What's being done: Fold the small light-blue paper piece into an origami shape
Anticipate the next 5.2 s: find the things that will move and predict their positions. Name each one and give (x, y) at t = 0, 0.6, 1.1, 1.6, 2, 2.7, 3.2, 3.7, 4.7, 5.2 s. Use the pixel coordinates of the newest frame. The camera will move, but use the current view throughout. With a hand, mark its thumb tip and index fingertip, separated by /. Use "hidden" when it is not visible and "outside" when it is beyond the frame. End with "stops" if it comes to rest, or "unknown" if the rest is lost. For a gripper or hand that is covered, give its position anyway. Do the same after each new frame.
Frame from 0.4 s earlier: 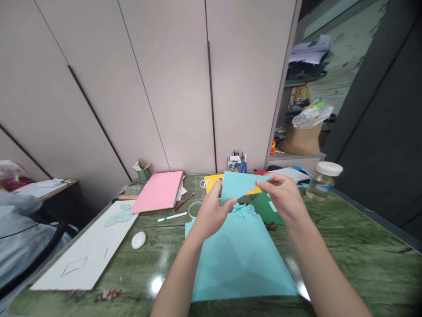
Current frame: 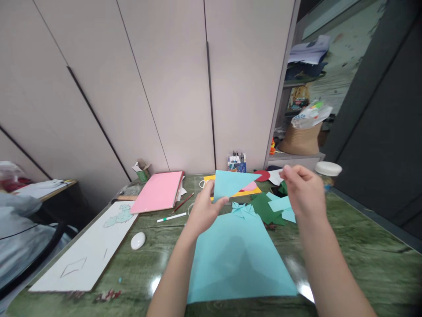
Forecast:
small light-blue paper piece: (231, 182) (242, 180) (254, 171) (237, 179) (242, 185) (232, 184) (238, 189) (239, 185) (240, 198) (248, 187)
left hand: (228, 197)/(226, 184) (238, 198)/(235, 188) (226, 195)/(223, 186) (239, 200)/(232, 185) (245, 206)/(242, 190) (228, 196)/(230, 190) (217, 193)/(221, 179) (233, 200)/(231, 180) (223, 195)/(227, 192) (249, 206)/(255, 203)
right hand: (284, 168)/(284, 179) (241, 190)/(244, 199) (257, 178)/(265, 189) (236, 192)/(240, 199) (261, 180)/(266, 186) (253, 187)/(242, 184) (248, 192)/(243, 184) (252, 188)/(248, 181) (260, 186)/(254, 183) (257, 190)/(253, 182)

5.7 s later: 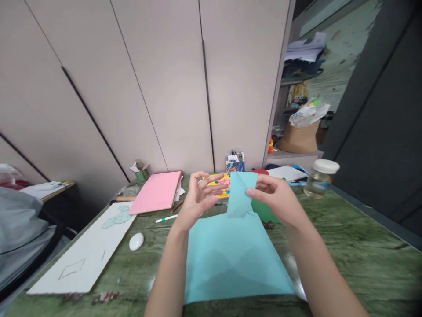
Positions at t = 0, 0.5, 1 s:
small light-blue paper piece: (241, 193) (235, 197) (234, 200)
left hand: (219, 198)/(214, 177) (231, 203)/(233, 188) (231, 208)/(235, 185)
right hand: (246, 193)/(244, 187) (239, 197)/(238, 189) (237, 195)/(235, 191)

